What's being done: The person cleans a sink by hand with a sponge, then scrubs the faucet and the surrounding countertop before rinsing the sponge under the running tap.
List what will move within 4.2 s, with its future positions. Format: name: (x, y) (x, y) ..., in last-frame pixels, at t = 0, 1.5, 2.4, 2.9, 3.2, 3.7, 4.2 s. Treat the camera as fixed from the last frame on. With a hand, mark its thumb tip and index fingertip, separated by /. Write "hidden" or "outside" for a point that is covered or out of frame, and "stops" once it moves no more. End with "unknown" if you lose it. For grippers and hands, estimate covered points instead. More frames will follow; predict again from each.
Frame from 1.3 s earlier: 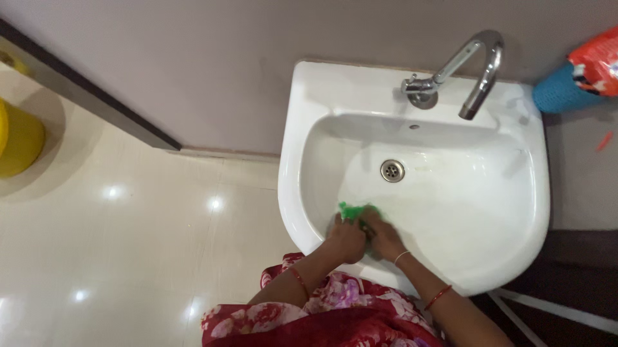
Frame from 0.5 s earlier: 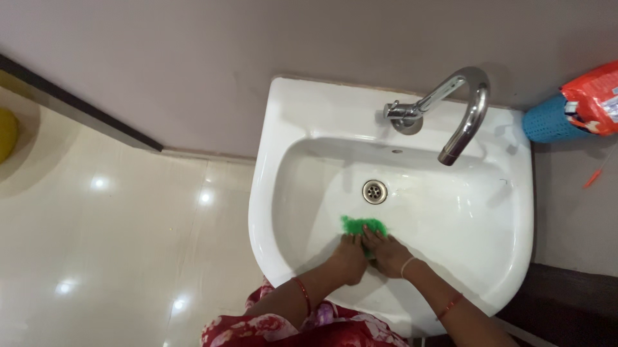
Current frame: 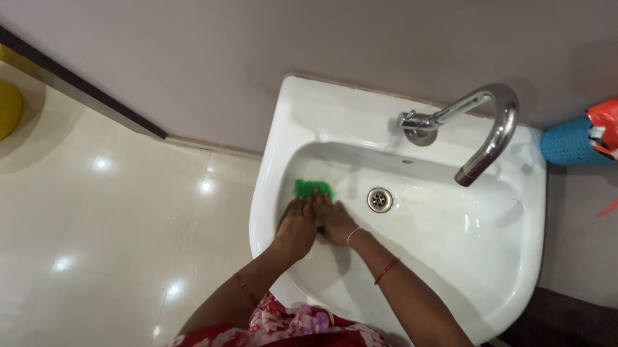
green scrub sponge: (314, 191) (282, 156) (286, 144) (282, 158) (285, 164) (277, 199) (285, 153)
left hand: (306, 236)/(305, 216) (270, 194)/(275, 169) (266, 173)/(274, 145) (267, 193)/(275, 163) (264, 187)/(277, 163) (256, 220)/(273, 200) (266, 182)/(275, 162)
right hand: (319, 231)/(309, 196) (276, 203)/(280, 158) (273, 180)/(283, 142) (269, 202)/(284, 161) (274, 210)/(284, 172) (275, 237)/(273, 206) (276, 195)/(289, 160)

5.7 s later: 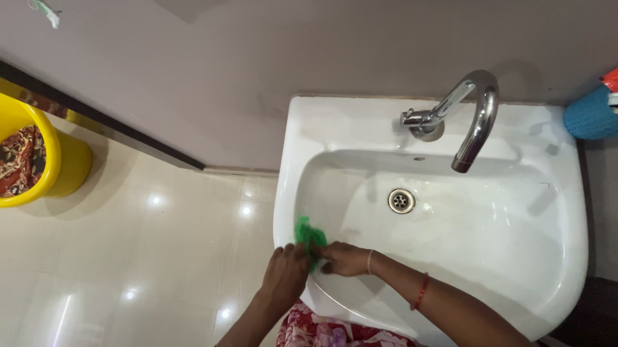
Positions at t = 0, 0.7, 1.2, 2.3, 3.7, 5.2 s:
green scrub sponge: (310, 236) (319, 206) (321, 265) (349, 237) (406, 223) (427, 183)
chrome faucet handle: (408, 118) (408, 118) (408, 118) (408, 118) (423, 112) (418, 119)
left hand: (298, 264)/(305, 262) (309, 231)/(314, 226) (319, 255)/(321, 256) (336, 246)/(344, 226) (420, 197)/(417, 197) (412, 168)/(433, 175)
right hand: (324, 271)/(308, 251) (320, 243)/(316, 212) (327, 281)/(330, 267) (355, 246)/(353, 224) (374, 131)/(389, 106) (426, 188)/(421, 183)

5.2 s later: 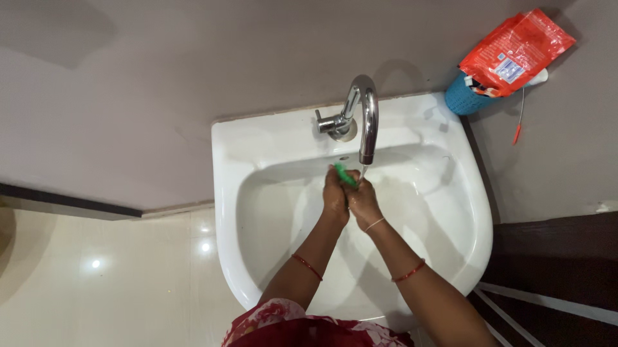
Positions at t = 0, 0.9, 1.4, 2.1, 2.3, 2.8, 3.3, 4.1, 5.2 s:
green scrub sponge: (346, 176) (354, 169) (358, 181) (354, 182) (349, 181) (360, 179) (353, 182) (355, 192) (356, 185)
left hand: (330, 166)/(350, 169) (349, 159)/(356, 156) (342, 148)/(347, 153) (337, 159)/(363, 166) (335, 160)/(369, 165) (361, 160)/(364, 159) (335, 154)/(334, 147) (338, 152)/(364, 162) (342, 164)/(341, 156)
right hand: (346, 181)/(341, 178) (356, 154)/(354, 160) (356, 168)/(354, 151) (346, 153)/(347, 166) (346, 148)/(350, 170) (356, 171)/(357, 151) (354, 171)/(350, 156) (347, 150)/(348, 172) (364, 170)/(359, 160)

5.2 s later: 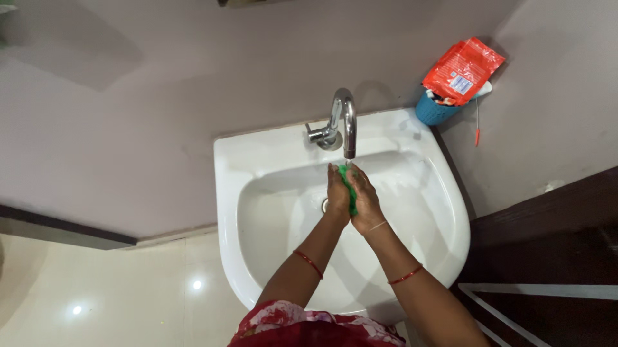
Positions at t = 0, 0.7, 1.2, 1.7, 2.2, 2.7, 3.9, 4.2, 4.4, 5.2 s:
green scrub sponge: (349, 188) (395, 189) (412, 177) (376, 217) (351, 217) stops
left hand: (335, 172)/(334, 167) (383, 182)/(402, 186) (402, 168)/(416, 169) (350, 193)/(353, 195) (333, 163)/(344, 169) (333, 158)/(352, 160) (340, 174)/(353, 172) (329, 177)/(341, 174) (331, 172)/(343, 172) (294, 144)/(308, 147)
right hand: (354, 173)/(350, 166) (407, 164)/(402, 185) (424, 151)/(424, 176) (369, 205)/(366, 195) (362, 163)/(356, 164) (358, 165)/(349, 166) (363, 160)/(356, 162) (356, 177)/(347, 177) (358, 174)/(349, 174) (319, 143)/(311, 143)

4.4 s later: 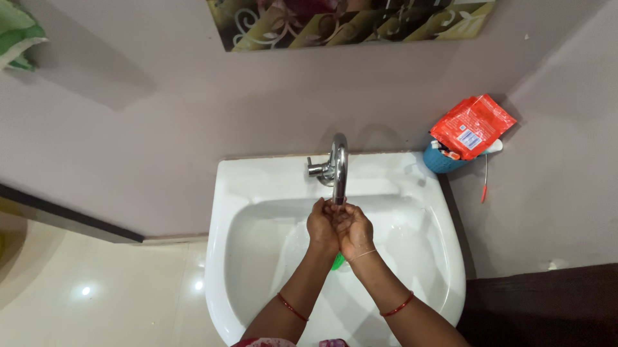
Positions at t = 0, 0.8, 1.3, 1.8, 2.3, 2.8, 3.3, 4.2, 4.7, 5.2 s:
left hand: (321, 201)/(333, 202) (290, 167)/(303, 173) (322, 218)/(334, 221) (307, 211)/(317, 214) (270, 194)/(257, 176) (277, 174)/(257, 153) (322, 196)/(337, 202) (377, 181)/(382, 177) (347, 211)/(354, 214) (323, 215)/(334, 220)
right hand: (348, 206)/(340, 206) (315, 169)/(308, 167) (345, 229)/(340, 226) (327, 224)/(320, 224) (299, 192)/(292, 194) (304, 201)/(296, 206) (350, 216)/(341, 215) (393, 176)/(380, 170) (409, 191)/(436, 180) (377, 169)/(395, 147)

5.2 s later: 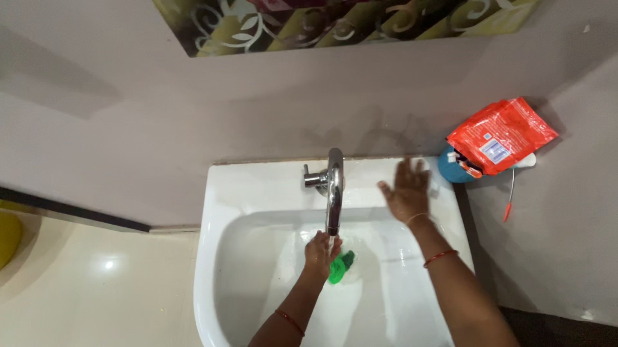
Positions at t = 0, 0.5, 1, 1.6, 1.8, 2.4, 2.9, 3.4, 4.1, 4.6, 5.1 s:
left hand: (320, 231)/(332, 235) (314, 231)/(325, 228) (312, 214)/(326, 210) (315, 218)/(321, 209) (320, 218)/(333, 214) (315, 218)/(335, 218) (280, 227)/(280, 214) (240, 335)/(212, 316) (245, 227)/(240, 199) (317, 222)/(336, 227) (338, 220)/(342, 208)
right hand: (377, 185)/(396, 162) (321, 231)/(316, 226) (341, 207)/(330, 207) (328, 210)/(316, 208) (346, 216)/(335, 214) (346, 221)/(339, 219) (295, 206)/(286, 205) (259, 265)/(252, 270) (272, 235)/(263, 240) (351, 233)/(341, 230) (358, 215)/(347, 208)

